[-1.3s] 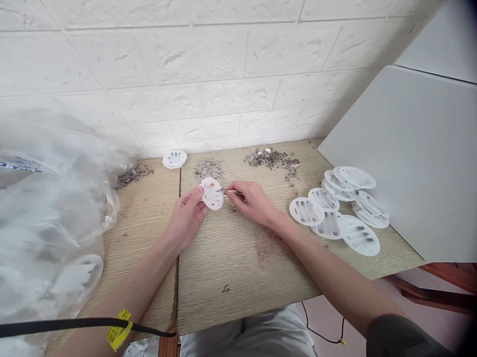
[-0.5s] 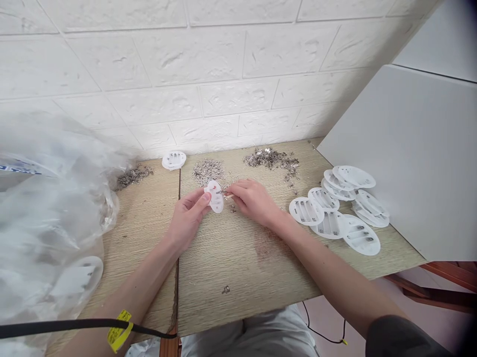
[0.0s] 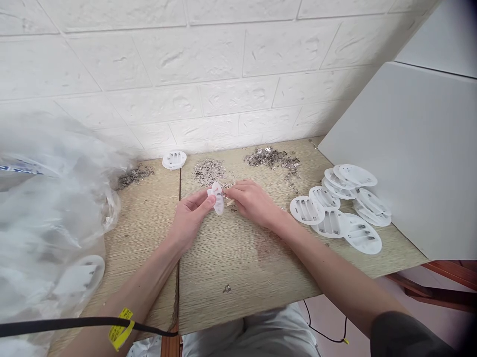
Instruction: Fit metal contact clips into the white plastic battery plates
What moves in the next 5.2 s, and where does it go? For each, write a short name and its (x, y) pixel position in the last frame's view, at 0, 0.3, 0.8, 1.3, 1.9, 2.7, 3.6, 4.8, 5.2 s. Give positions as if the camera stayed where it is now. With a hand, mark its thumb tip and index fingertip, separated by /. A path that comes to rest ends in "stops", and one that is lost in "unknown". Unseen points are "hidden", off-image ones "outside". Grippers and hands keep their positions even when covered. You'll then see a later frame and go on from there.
round white battery plate: (216, 198) (217, 199) (216, 199) (215, 203) (213, 223) (204, 253) (221, 209) stops
metal tweezers: (224, 193) (224, 194) (232, 192) (241, 206) (253, 226) stops
thin wooden stick: (230, 202) (228, 204) (231, 192) (232, 208) (256, 177) hidden hidden hidden hidden
left hand: (215, 197)/(219, 188) (218, 198)/(219, 188) (218, 201)/(214, 183) (214, 202)/(216, 197) (212, 216)/(212, 216) (203, 239)/(206, 239) (222, 202)/(223, 207) (220, 205)/(224, 190) (226, 205)/(224, 191)
right hand: (235, 197)/(225, 201) (234, 197)/(226, 203) (222, 194)/(221, 193) (221, 201)/(216, 201) (248, 172)/(240, 171) (271, 164)/(267, 155) (276, 171)/(270, 173) (223, 197)/(218, 199) (223, 195)/(222, 198)

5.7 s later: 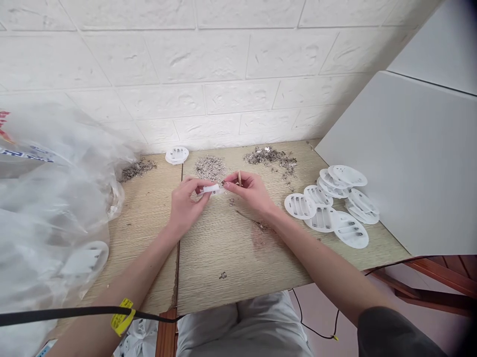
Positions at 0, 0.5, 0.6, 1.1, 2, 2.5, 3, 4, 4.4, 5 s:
round white battery plate: (209, 189) (213, 196) (213, 196) (213, 196) (213, 197) (217, 200) (221, 203) stops
thin wooden stick: (239, 179) (234, 184) (234, 184) (233, 185) (233, 187) (241, 180) (231, 185) (231, 187) (230, 186) (234, 184)
small metal contact clip: (222, 183) (218, 189) (218, 189) (217, 190) (218, 191) (223, 181) (220, 189) (221, 195) stops
left hand: (212, 191)/(215, 186) (210, 192)/(211, 182) (210, 192)/(211, 182) (210, 192)/(214, 182) (209, 193)/(219, 188) (222, 195)/(217, 189) (223, 196)/(225, 189) (226, 194)/(227, 195) stops
right hand: (223, 185)/(225, 184) (218, 191)/(220, 192) (218, 191)/(220, 192) (217, 192)/(220, 194) (218, 194)/(223, 196) (224, 184)/(225, 183) (223, 189)/(220, 192) (219, 196)/(224, 196) (222, 194)/(224, 196) (220, 193)/(225, 188)

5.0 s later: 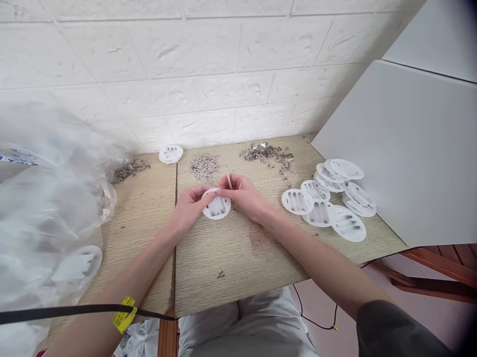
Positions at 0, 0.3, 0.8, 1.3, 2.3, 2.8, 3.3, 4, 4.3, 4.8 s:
round white battery plate: (216, 203) (216, 205) (216, 193) (211, 183) (213, 187) (213, 185) (211, 185) (209, 183) (210, 185) (213, 188)
thin wooden stick: (229, 181) (228, 184) (233, 186) (239, 184) (235, 174) (236, 173) (234, 174) (237, 176) stops
left hand: (220, 192)/(221, 192) (221, 194)/(221, 194) (217, 190)/(218, 180) (203, 177)/(213, 176) (208, 182)/(213, 178) (206, 181)/(209, 177) (208, 182)/(207, 179) (201, 181)/(204, 176) (205, 183)/(205, 178) (213, 191)/(207, 179)
right hand: (215, 192)/(221, 186) (215, 195)/(221, 187) (220, 184)/(226, 183) (237, 160)/(226, 175) (223, 176)/(222, 178) (225, 170)/(227, 175) (223, 174)/(224, 177) (225, 177)/(221, 179) stops

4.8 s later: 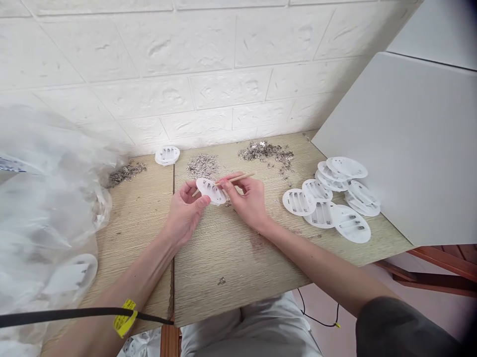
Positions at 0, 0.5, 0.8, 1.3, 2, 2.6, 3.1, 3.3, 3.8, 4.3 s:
round white battery plate: (211, 191) (208, 188) (207, 188) (210, 191) (207, 192) (198, 184) (197, 188) (199, 188) (201, 190) (205, 191)
thin wooden stick: (235, 179) (235, 175) (233, 177) (234, 180) (228, 182) (228, 185) (214, 189) (212, 189) (217, 197) (219, 196)
left hand: (211, 195)/(205, 182) (199, 189)/(203, 178) (200, 187)/(202, 179) (208, 194)/(202, 183) (205, 193)/(205, 181) (189, 176)/(202, 175) (191, 178)/(205, 179) (195, 179)/(207, 178) (197, 181)/(205, 177) (205, 185)/(207, 180)
right hand: (221, 181)/(217, 184) (223, 176)/(221, 179) (221, 178)/(219, 180) (219, 182)/(215, 184) (216, 182)/(215, 184) (216, 189)/(210, 183) (212, 193)/(207, 193) (213, 190)/(210, 200) (215, 198)/(207, 195) (216, 197)/(210, 200)

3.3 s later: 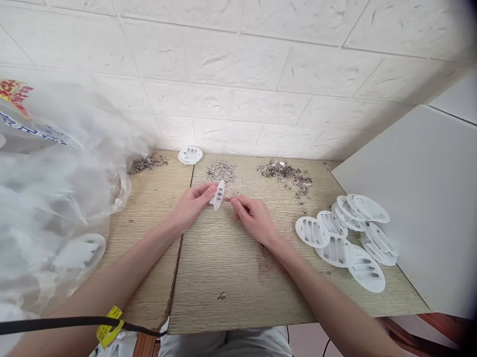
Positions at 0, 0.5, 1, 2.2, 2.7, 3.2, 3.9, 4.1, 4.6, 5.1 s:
round white battery plate: (218, 194) (219, 197) (223, 198) (222, 197) (224, 198) (226, 198) (222, 192) (226, 196) (234, 197) (231, 201)
thin wooden stick: (229, 198) (232, 207) (233, 206) (235, 204) (229, 204) (230, 201) (241, 191) (241, 192) (253, 190) (248, 196)
left hand: (218, 186)/(226, 186) (218, 188)/(224, 185) (225, 194)/(226, 188) (222, 192)/(223, 187) (227, 194)/(227, 188) (228, 194)/(228, 189) (219, 185)/(224, 184) (223, 192)/(226, 185) (235, 205)/(230, 193) (229, 203)/(231, 202)
right hand: (231, 200)/(225, 209) (229, 208)/(221, 202) (231, 206)/(223, 208) (231, 204)/(222, 202) (234, 204)/(228, 210) (230, 204)/(226, 208) (243, 193)/(239, 203) (243, 195)/(238, 196) (246, 192)/(246, 193) (239, 204)/(234, 201)

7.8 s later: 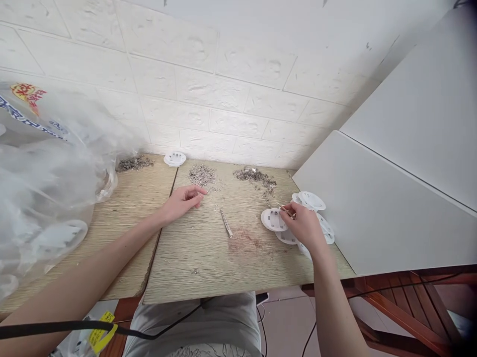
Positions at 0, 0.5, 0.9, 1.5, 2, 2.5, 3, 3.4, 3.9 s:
round white battery plate: (276, 219) (270, 220) (264, 223) (208, 204) (202, 197) (202, 197) (202, 197) (203, 198) (205, 205)
thin wooden stick: (285, 211) (277, 209) (273, 211) (223, 188) (234, 218) (234, 218) (234, 218) (234, 218) hidden
round white battery plate: (268, 221) (268, 221) (261, 225) (205, 206) (200, 199) (201, 199) (200, 199) (201, 200) (203, 207)
stack of white battery plates: (309, 202) (309, 202) (309, 202) (309, 202) (309, 202) (300, 201) (304, 195) (297, 183) (220, 200)
left hand: (205, 196)/(207, 195) (205, 197)/(207, 198) (205, 197)/(207, 198) (218, 207)/(217, 190) (212, 197)/(209, 192) (213, 197)/(210, 192) (214, 197)/(210, 190) (213, 198)/(211, 189) (208, 185)/(221, 187)
right hand: (283, 211)/(282, 213) (274, 215)/(280, 216) (267, 218)/(270, 213) (222, 193)/(220, 189) (271, 196)/(276, 180) (296, 216)/(289, 192) (301, 204)/(298, 188) (287, 197)/(289, 167) (216, 216)/(212, 188)

